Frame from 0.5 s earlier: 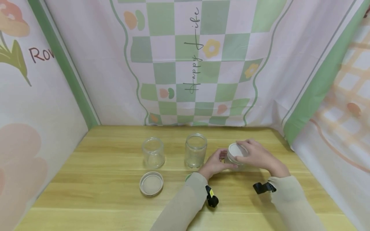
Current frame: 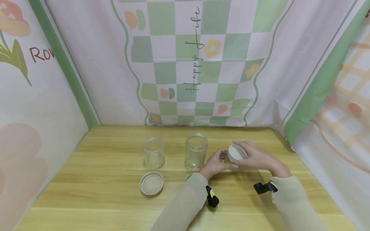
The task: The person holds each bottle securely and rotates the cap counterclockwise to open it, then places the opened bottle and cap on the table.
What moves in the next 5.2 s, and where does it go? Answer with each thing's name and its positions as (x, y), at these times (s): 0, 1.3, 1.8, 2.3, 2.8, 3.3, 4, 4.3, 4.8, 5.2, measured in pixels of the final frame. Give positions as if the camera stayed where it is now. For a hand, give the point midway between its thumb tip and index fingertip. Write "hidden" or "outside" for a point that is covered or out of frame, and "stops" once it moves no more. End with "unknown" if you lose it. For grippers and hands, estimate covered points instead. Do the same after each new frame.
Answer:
beige jar lid: (237, 152) (237, 152) (239, 150) (241, 151) (246, 154) (249, 168) (246, 181) (248, 184) stops
right hand: (243, 152) (241, 151) (242, 150) (244, 150) (250, 155) (253, 167) (253, 178) (253, 183) (253, 186) (250, 181)

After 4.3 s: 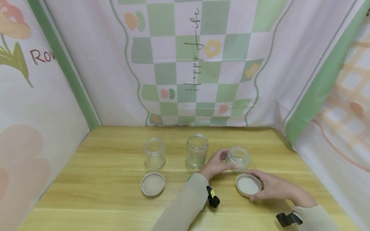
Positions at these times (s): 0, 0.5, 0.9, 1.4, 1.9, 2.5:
left hand: (242, 159) (242, 158) (242, 159) (242, 159) (237, 159) (231, 165)
right hand: (254, 184) (254, 186) (251, 181) (253, 174) (253, 169) (253, 165)

